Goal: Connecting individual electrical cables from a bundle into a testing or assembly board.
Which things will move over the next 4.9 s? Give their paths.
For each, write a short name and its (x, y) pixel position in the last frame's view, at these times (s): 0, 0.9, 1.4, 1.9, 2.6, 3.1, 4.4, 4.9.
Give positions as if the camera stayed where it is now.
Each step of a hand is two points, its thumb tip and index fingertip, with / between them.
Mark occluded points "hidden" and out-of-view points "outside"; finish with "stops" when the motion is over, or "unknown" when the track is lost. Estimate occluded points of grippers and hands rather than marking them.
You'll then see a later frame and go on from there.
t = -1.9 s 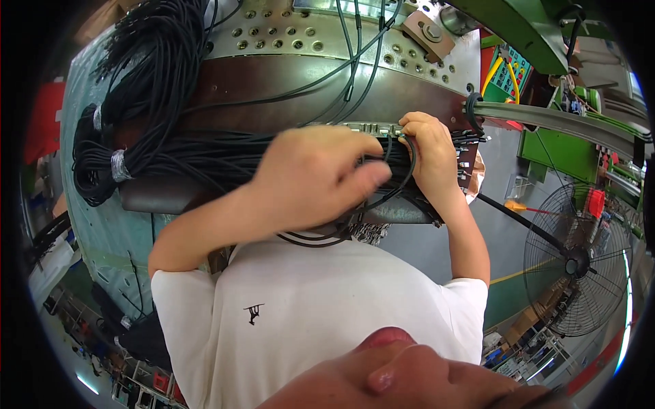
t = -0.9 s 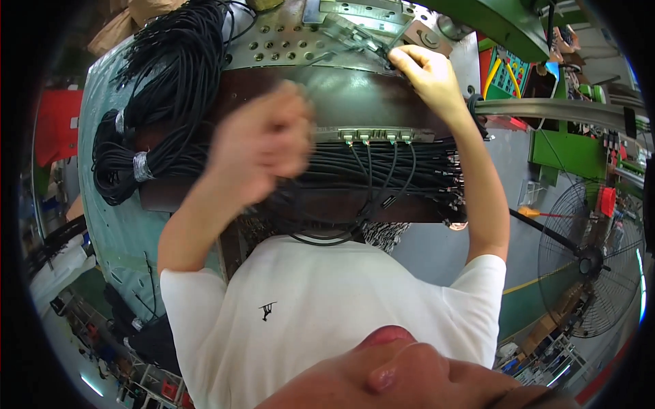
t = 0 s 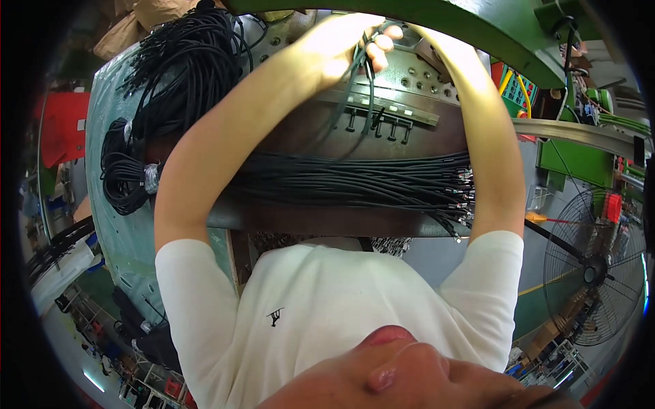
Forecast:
small bunch of black cables: (357, 74) (365, 87) (369, 100) stops
left hand: (382, 19)/(394, 37) (356, 33)/(354, 21) (340, 30)/(336, 16) (326, 27)/(324, 19) (279, 211)/(293, 195) (269, 210)/(268, 202) (300, 172)/(298, 136) (321, 152)/(313, 144)
right hand: (396, 25)/(396, 12) (406, 36)/(403, 27) (412, 37)/(417, 31) (406, 39)/(414, 33) (513, 187)/(526, 169) (425, 219)/(433, 209) (437, 133)/(450, 118) (426, 135)/(438, 107)

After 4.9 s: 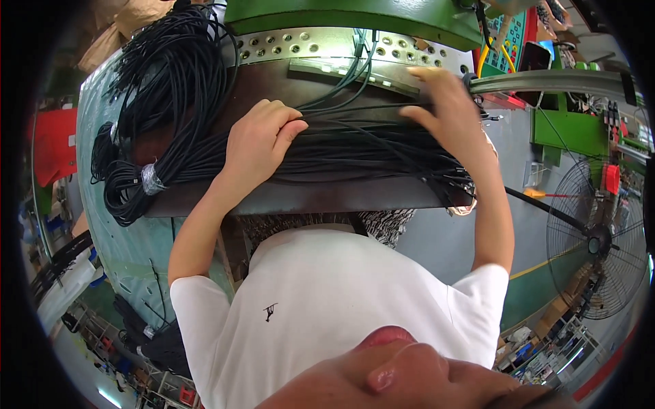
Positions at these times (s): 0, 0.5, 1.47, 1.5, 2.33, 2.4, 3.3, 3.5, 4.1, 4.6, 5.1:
slotted metal fixture bar: (356, 76) (344, 65) (379, 91) (373, 98) (355, 128) (356, 129) (359, 125) (359, 127) (372, 125) (364, 127) (366, 127)
small bunch of black cables: (350, 82) (350, 82) (350, 82) (350, 82) (350, 82) (350, 82) (350, 82) (350, 82) (350, 82) (350, 82) (368, 57)
small bunch of black cables: (343, 121) (391, 141) (400, 184) (396, 180) (316, 164) (318, 163) (352, 173) (363, 174) (371, 178) stops
left hand: (305, 127)/(296, 121) (404, 156)/(378, 157) (410, 195)/(423, 202) (403, 189)/(417, 196) (316, 153)/(337, 156) (317, 152)/(336, 159) (333, 161)/(346, 180) (355, 163)/(363, 188) (271, 143)/(316, 136) outside/(316, 4) (371, 6)/(395, 24)
right hand: (412, 105)/(422, 76) (407, 127)/(388, 68) (410, 96)/(397, 83) (408, 104)/(394, 91) (360, 150)/(348, 133) (359, 152)/(350, 134) (369, 127)/(374, 122) (369, 130)/(373, 125) (403, 123)/(407, 114) (394, 133)/(395, 126) outside

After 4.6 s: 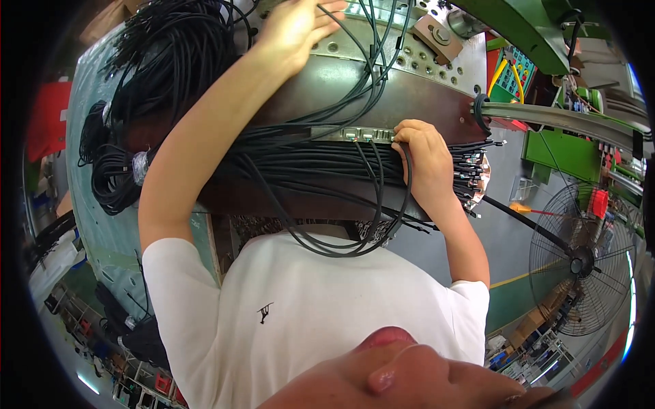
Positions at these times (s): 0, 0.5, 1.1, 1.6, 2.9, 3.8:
slotted metal fixture bar: (370, 12) (370, 12) (369, 13) (356, 47) stops
slotted metal fixture bar: (372, 135) (375, 135) (375, 135) (375, 135) (378, 135) (377, 64)
small bunch of black cables: (370, 78) (380, 61) (283, 115) (174, 95) hidden hidden
small bunch of black cables: (381, 186) (381, 186) (381, 186) (381, 186) (386, 189) (398, 134)
left hand: outside (393, 10)/(414, 32) (274, 35)/(264, 63) (142, 95)/(151, 92) (329, 141)/(338, 120) (358, 65)/(368, 63)
right hand: (399, 143)/(402, 137) outside (404, 29)/(409, 34) (427, 241)/(438, 228) (418, 152)/(414, 140) (411, 76)/(405, 54)

